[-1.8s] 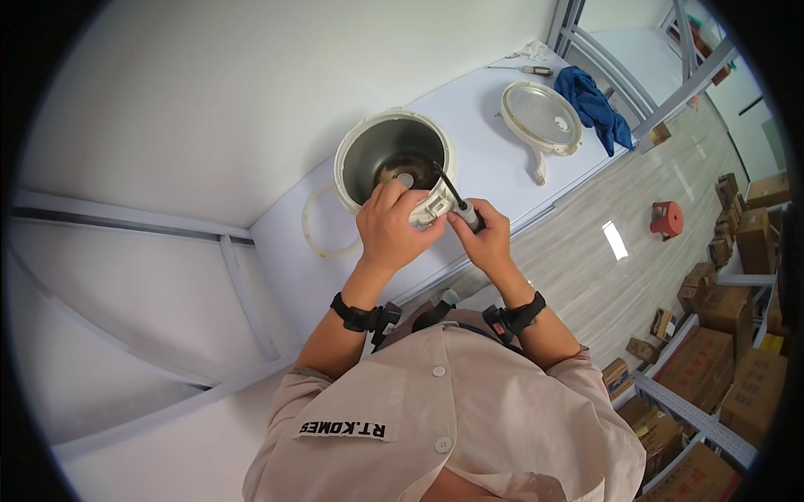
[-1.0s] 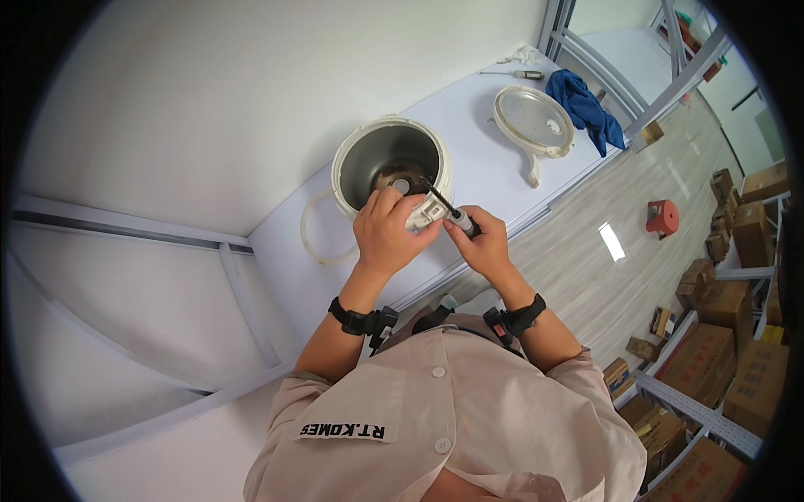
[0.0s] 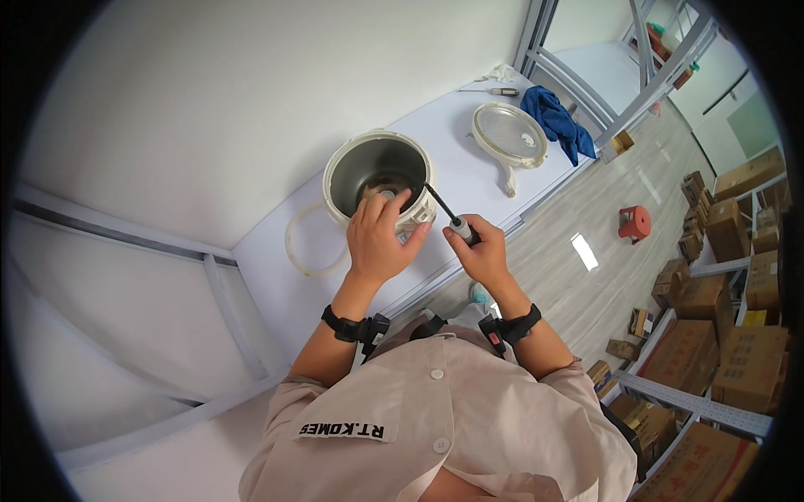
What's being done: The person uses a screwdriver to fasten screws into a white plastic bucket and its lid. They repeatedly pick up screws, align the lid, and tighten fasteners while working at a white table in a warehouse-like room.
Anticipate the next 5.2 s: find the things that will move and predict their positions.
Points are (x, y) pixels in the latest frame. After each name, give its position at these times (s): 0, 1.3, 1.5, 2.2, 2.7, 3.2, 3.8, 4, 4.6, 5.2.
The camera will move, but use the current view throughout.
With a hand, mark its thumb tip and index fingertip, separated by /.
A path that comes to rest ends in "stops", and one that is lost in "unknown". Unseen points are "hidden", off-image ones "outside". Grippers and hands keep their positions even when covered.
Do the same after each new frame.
grey-handled screwdriver: (455, 220) (469, 239) (480, 244) (476, 265) (460, 249) (469, 254) (479, 273) (474, 275) (466, 266) (465, 264)
left hand: (424, 222)/(407, 192) (420, 266)/(431, 253) (436, 262)/(447, 242) (400, 225)/(399, 213) (389, 220)/(388, 205) (409, 216)/(407, 202) (425, 232)/(431, 233) (424, 234)/(431, 241) (422, 226)/(429, 226) (420, 222)/(427, 225)
right hand: (445, 231)/(452, 225) (461, 256)/(468, 244) (473, 261)/(480, 250) (483, 286)/(486, 260) (470, 268)/(470, 243) (477, 276)/(474, 252) (492, 296)/(500, 281) (488, 298)/(495, 284) (473, 289)/(482, 277) (472, 285)/(480, 272)

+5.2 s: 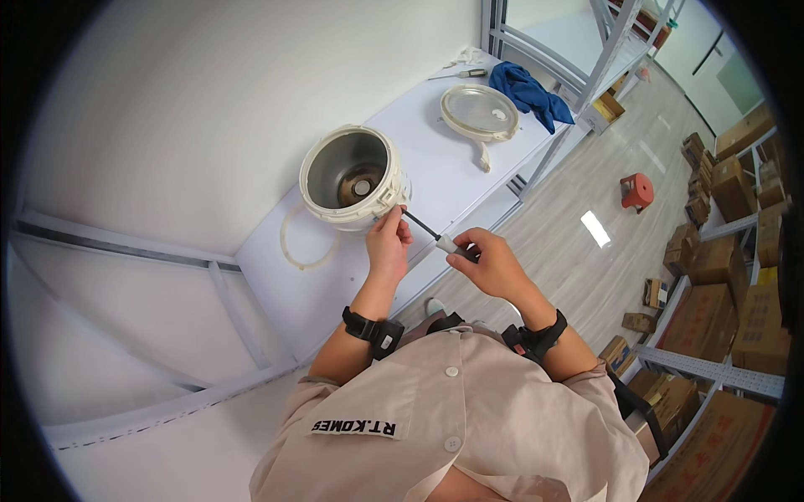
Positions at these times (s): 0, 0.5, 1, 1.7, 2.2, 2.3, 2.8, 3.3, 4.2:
left hand: (396, 206)/(404, 208) (406, 213)/(417, 214) (404, 211)/(414, 219) (411, 214)/(418, 220) (417, 214)/(426, 219) (418, 214)/(426, 220) (420, 212)/(429, 216) (418, 209)/(429, 215) (422, 212)/(430, 223)
right hand: (450, 259)/(458, 246) (450, 246)/(447, 251) (458, 276)/(459, 240) (464, 262)/(468, 237) (465, 262)/(467, 238) (468, 258)/(468, 237) (467, 257)/(474, 231) (470, 256)/(469, 234) (469, 259)/(467, 239)

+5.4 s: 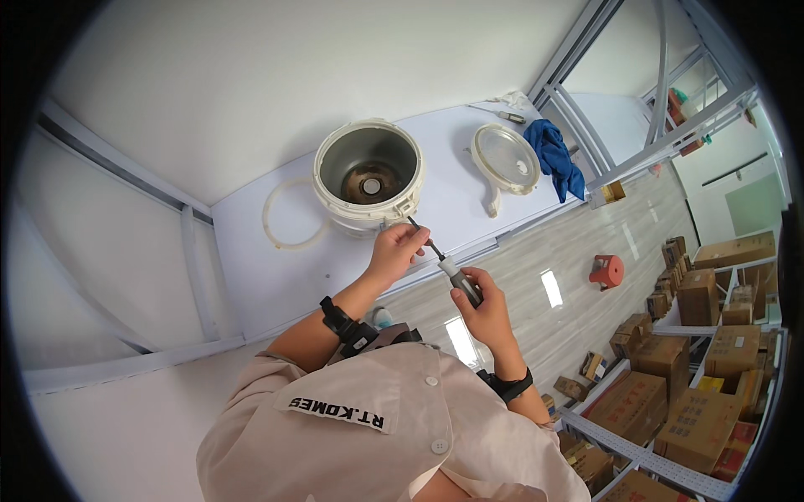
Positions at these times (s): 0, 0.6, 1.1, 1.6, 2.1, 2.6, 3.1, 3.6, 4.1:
grey-handled screwdriver: (446, 262) (477, 255) (499, 256) (517, 200) (551, 167) (563, 173) (564, 172) (561, 171) (557, 157)
round metal inner lid: (505, 157) (505, 157) (505, 157) (505, 157) (505, 157) (508, 155) (511, 154) (511, 150) (521, 147)
left hand: (425, 230)/(428, 236) (424, 233)/(429, 238) (431, 244)/(434, 243) (443, 226)/(442, 226) (478, 174)/(468, 177) (485, 169)/(471, 177) (485, 167)/(476, 176) (480, 157)/(473, 172) (490, 157)/(483, 172)
right hand: (452, 290)/(461, 271) (475, 285)/(486, 266) (477, 265)/(490, 267) (503, 218)/(509, 216) (548, 186)/(550, 181) (558, 191)/(561, 187) (561, 190)/(563, 186) (561, 190)/(564, 187) (552, 170)/(544, 161)

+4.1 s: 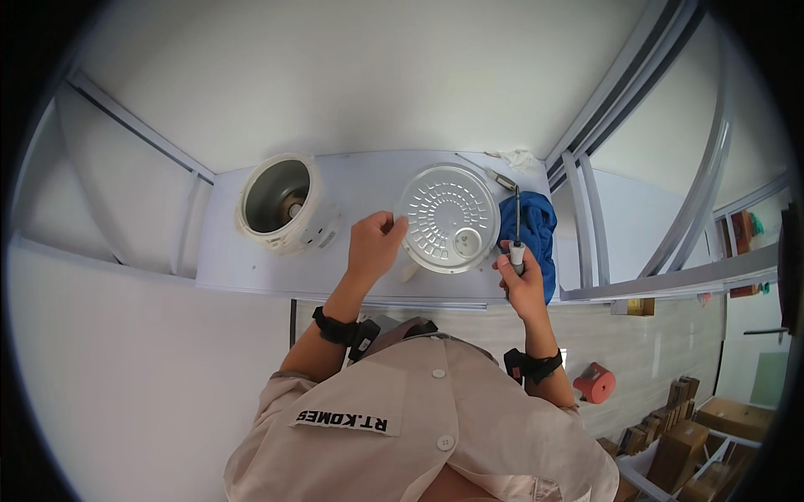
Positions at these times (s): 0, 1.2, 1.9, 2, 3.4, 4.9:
grey-handled screwdriver: (516, 245) (364, 214) (346, 194) (340, 193) (335, 165) (334, 167)
round metal inner lid: (447, 218) (280, 225) (280, 208) (277, 205) (275, 195) (279, 196)
left hand: (405, 219)/(397, 232) (260, 238)/(257, 222) (269, 236)/(258, 213) (268, 234)/(257, 211) (263, 224)/(254, 211) (267, 224)/(257, 200)
right hand: (498, 257)/(500, 243) (341, 238)/(350, 214) (333, 218)/(338, 201) (331, 214)/(336, 195) (330, 187)/(337, 171) (334, 191)/(334, 166)

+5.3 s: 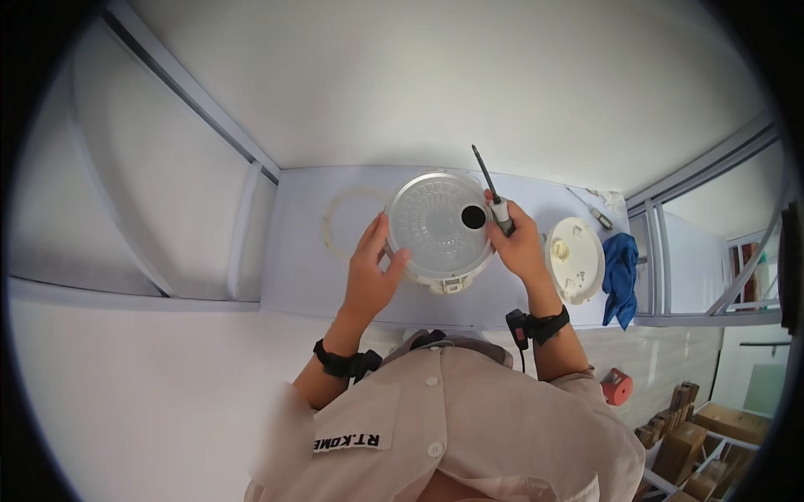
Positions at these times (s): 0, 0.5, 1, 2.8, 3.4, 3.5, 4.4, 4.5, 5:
grey-handled screwdriver: (496, 200) (512, 235) (529, 243) (638, 295) (629, 284) (623, 281) (546, 278) (539, 278) (521, 298)
round metal inner lid: (438, 225) (454, 242) (469, 254) (476, 258) stops
white bucket-shaped rice cooker body: (438, 233) (455, 253) (470, 267) stops
right hand: (491, 225)/(487, 199) (500, 257)/(503, 229) (516, 265)/(521, 238) (629, 313)/(631, 301) (622, 303)/(623, 294) (616, 302)/(616, 290) (547, 317)/(552, 273) (541, 320)/(545, 273) (520, 336)/(527, 294)

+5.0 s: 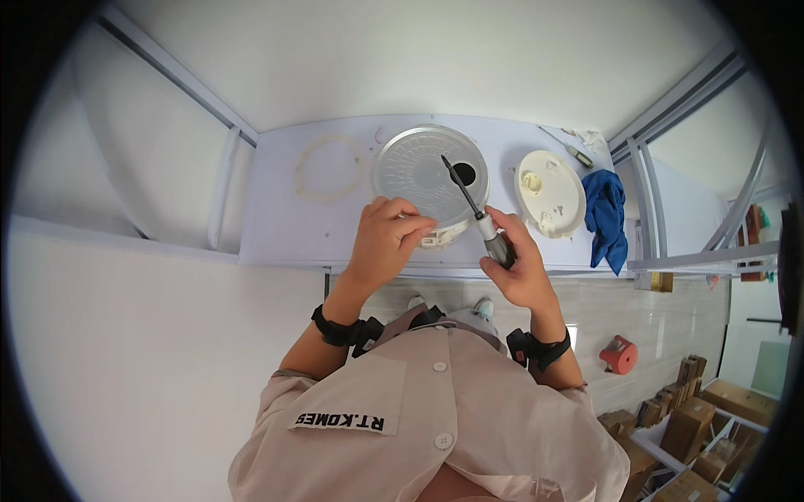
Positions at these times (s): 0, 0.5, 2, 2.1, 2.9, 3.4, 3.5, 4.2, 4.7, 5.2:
grey-handled screwdriver: (481, 217) (490, 211) (472, 209) (468, 210) (433, 219) (435, 209) (439, 207) (442, 203) (450, 199) (449, 206)
right hand: (486, 261)/(485, 210) (489, 263)/(494, 223) (483, 207)/(502, 162) (470, 211)/(496, 164) (419, 246)/(416, 171) (421, 228)/(417, 167) (435, 223)/(427, 164) (429, 221)/(432, 160) (447, 212)/(449, 152) (445, 216)/(448, 167)

